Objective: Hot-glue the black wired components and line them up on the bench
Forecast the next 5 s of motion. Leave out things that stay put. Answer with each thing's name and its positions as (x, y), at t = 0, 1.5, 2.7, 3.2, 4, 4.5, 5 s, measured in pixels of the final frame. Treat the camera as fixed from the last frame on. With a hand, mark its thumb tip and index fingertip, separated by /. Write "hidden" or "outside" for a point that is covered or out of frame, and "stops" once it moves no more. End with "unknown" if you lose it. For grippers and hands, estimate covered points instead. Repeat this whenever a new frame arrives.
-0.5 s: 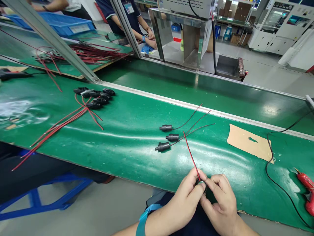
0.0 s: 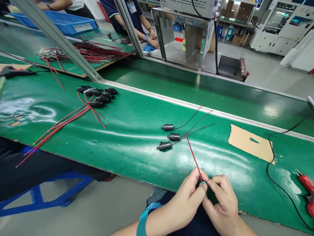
left hand: (205, 185)/(208, 185) (204, 185)/(206, 186) (204, 189)/(206, 187) (203, 194)/(204, 186) stops
right hand: (205, 190)/(204, 176) (205, 192)/(203, 177) (204, 194)/(203, 179) (203, 195)/(201, 184) stops

